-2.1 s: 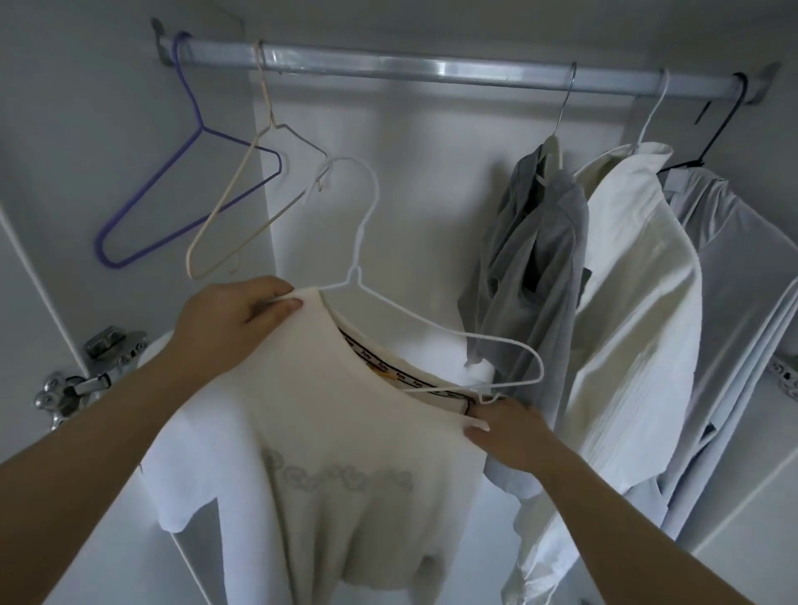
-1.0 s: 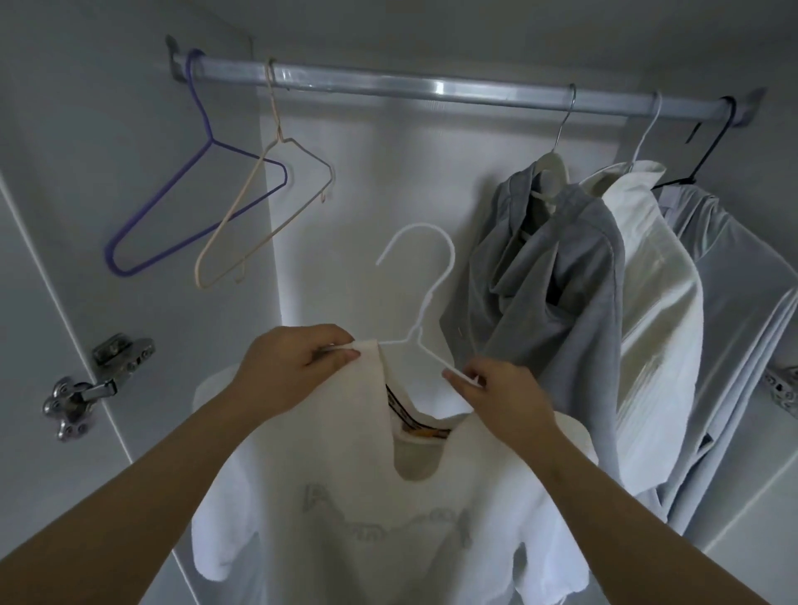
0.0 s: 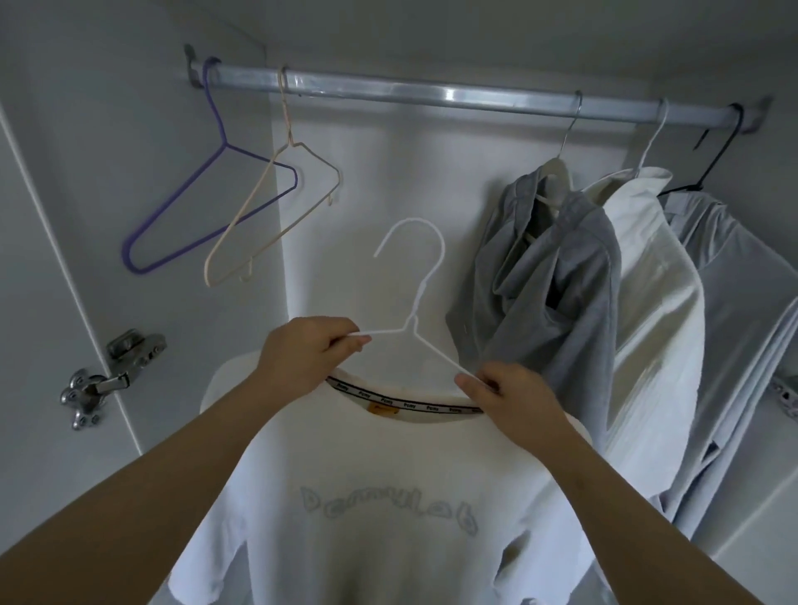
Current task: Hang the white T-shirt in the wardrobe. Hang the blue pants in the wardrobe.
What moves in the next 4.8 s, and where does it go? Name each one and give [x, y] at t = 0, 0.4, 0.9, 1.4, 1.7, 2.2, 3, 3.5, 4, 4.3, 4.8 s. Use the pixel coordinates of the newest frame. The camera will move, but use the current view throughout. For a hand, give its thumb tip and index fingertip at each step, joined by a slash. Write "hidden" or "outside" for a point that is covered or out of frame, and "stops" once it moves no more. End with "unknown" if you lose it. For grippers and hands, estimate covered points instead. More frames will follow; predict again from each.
white T-shirt: [387, 505] [415, 472] [470, 335] [487, 292] [484, 299] [477, 346] [506, 479] hidden hidden hidden hidden
white wire hanger: [410, 332] [431, 309] [481, 159] [500, 133] [504, 159] [503, 168] hidden hidden hidden hidden hidden
left hand: [363, 329]/[357, 347] [359, 298]/[360, 288] [363, 236]/[371, 237] [394, 215]/[400, 217] [411, 219]/[417, 227] [456, 237]/[464, 253] outside unknown
right hand: [452, 373]/[489, 397] [458, 361]/[461, 380] [477, 225]/[490, 225] [504, 181]/[497, 184] [504, 209]/[500, 209] [511, 230]/[503, 235] outside unknown

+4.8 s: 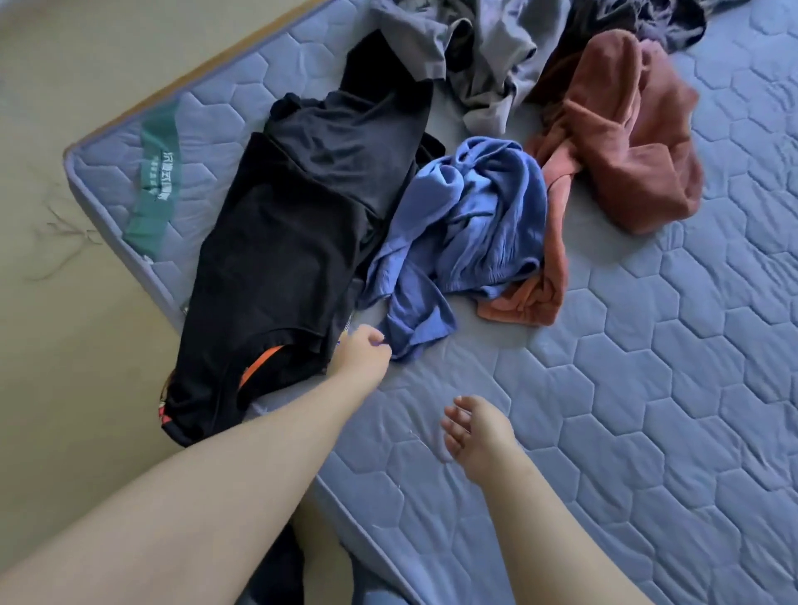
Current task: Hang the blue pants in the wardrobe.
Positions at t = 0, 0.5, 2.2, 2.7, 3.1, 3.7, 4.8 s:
blue pants: [461, 237] [464, 232] [291, 589] [341, 579] [337, 529] outside hidden
left hand: [378, 349]/[384, 344] [416, 350]/[417, 348] unknown
right hand: [453, 407]/[450, 407] [458, 398]/[455, 396] outside [384, 495]/[341, 459] unknown

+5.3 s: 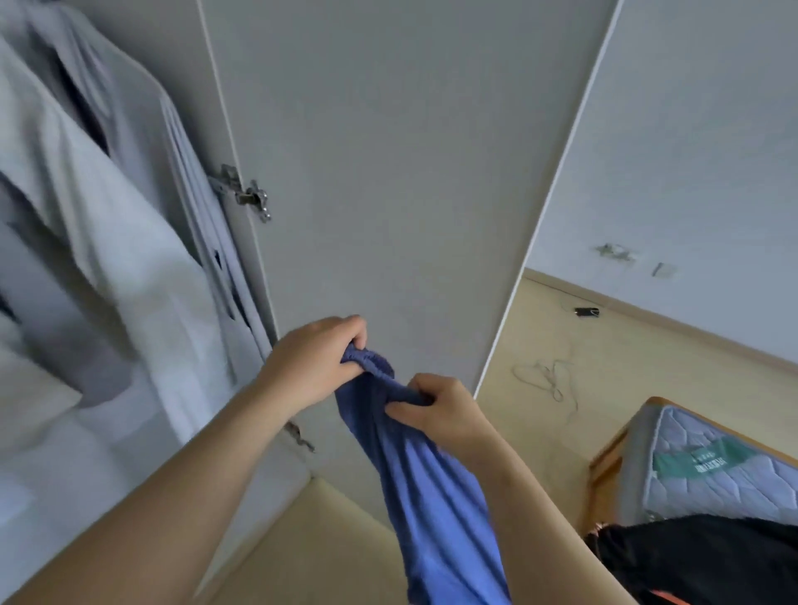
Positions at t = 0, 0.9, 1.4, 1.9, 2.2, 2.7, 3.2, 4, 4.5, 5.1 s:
blue pants: [436, 493] [126, 368] [124, 451] outside outside outside outside outside outside outside
left hand: [364, 352]/[357, 348] outside outside outside unknown
right hand: [392, 407]/[415, 413] [223, 215]/[225, 227] [141, 265]/[136, 252] outside outside outside outside unknown

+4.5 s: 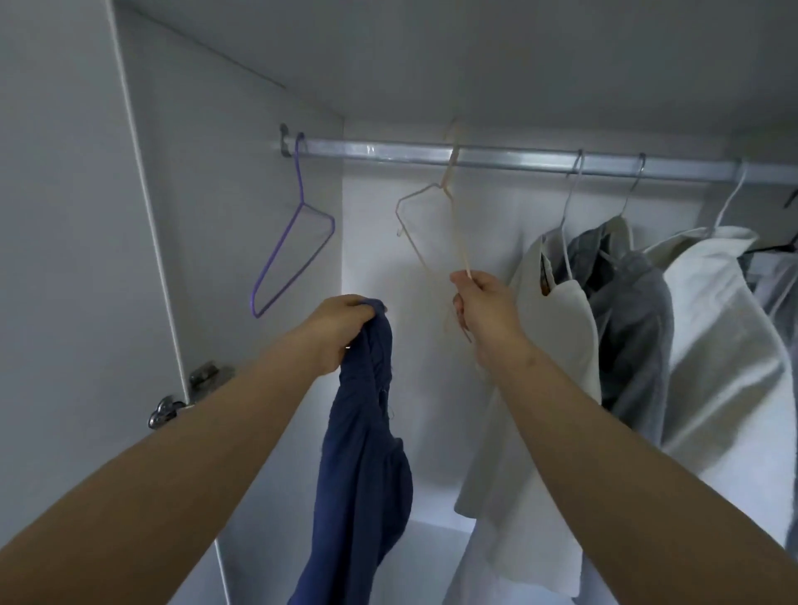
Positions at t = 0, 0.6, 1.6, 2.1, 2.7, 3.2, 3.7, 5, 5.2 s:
blue pants: [362, 462] [414, 484] [355, 526] [343, 508] [341, 487] [357, 459] [353, 456] [357, 429] [364, 439]
peach wire hanger: [440, 233] [425, 279] [463, 383] [500, 414] [499, 421] [480, 396] [472, 378] [509, 296] [467, 295]
left hand: [372, 312]/[389, 311] [393, 299]/[376, 272] [359, 346]/[371, 347] [356, 340]/[351, 343] [322, 293]/[324, 298] [399, 297]/[403, 297] [398, 286]/[412, 283] [419, 254]/[423, 252] [390, 249]/[386, 253]
right hand: [456, 274]/[447, 282] [488, 353]/[478, 361] [487, 388]/[507, 402] [522, 365]/[528, 400] [543, 389]/[555, 424] [513, 347]/[524, 387] [500, 321]/[508, 363] [406, 368]/[400, 371] [437, 420]/[443, 429]

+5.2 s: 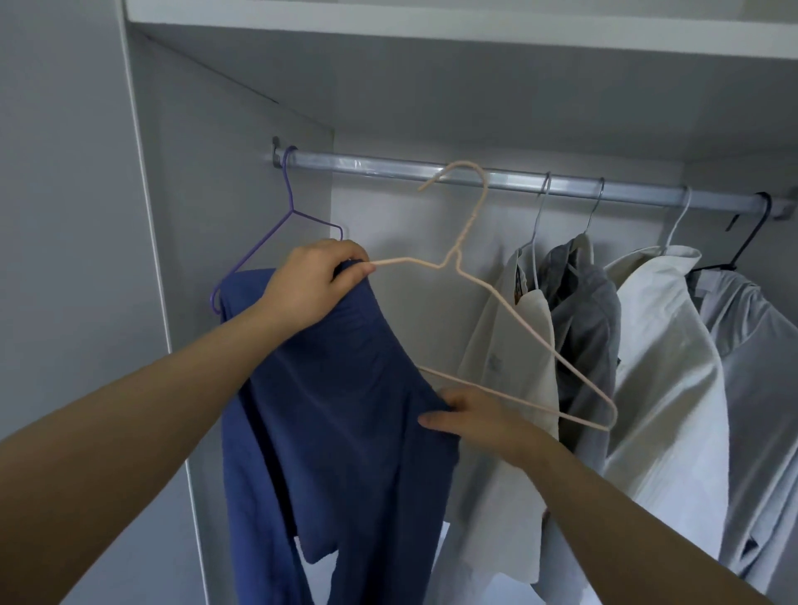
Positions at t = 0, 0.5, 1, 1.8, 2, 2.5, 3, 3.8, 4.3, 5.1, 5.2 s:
blue pants: [343, 430] [355, 428] [363, 447] [425, 445] [459, 426] [478, 370] [487, 368] [453, 365] [450, 380] hidden hidden
peach wire hanger: [443, 302] [386, 272] [420, 302] [445, 297] [471, 277] [498, 212] [503, 216] [472, 229] [470, 229] hidden hidden
left hand: [371, 258]/[369, 261] [309, 256]/[303, 263] [342, 291]/[330, 300] [362, 295]/[361, 292] [362, 294]/[366, 287] [376, 286]/[383, 290] [389, 304]/[394, 310] [416, 295]/[423, 300] [485, 276]/[495, 277] unknown
right hand: [411, 414]/[417, 423] [495, 389]/[526, 395] [511, 376]/[533, 382] [511, 345]/[542, 363] [518, 332]/[516, 352] [513, 266]/[498, 272] [510, 256]/[496, 260] [460, 269]/[449, 274] [509, 275]/[506, 277] unknown

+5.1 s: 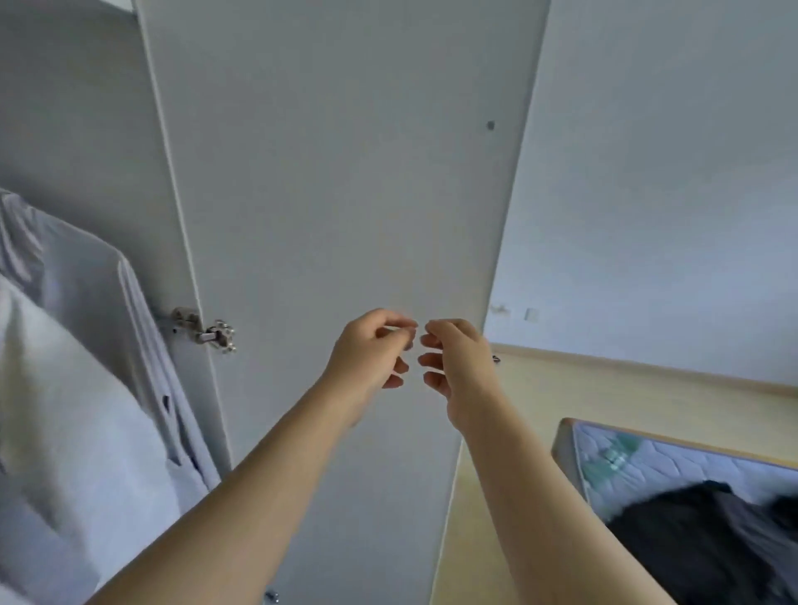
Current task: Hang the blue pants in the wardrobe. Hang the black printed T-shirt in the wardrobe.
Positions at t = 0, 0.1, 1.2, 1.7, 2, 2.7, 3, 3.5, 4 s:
black printed T-shirt: [711, 546] [711, 546] [711, 546] [711, 546] [711, 546] [742, 548] [784, 541] outside outside
left hand: [404, 320]/[419, 319] [502, 334]/[515, 335] outside outside outside/[744, 599] [760, 596]/[760, 593] outside outside outside
right hand: [428, 327]/[423, 327] [520, 349]/[517, 350] outside outside outside outside outside outside outside

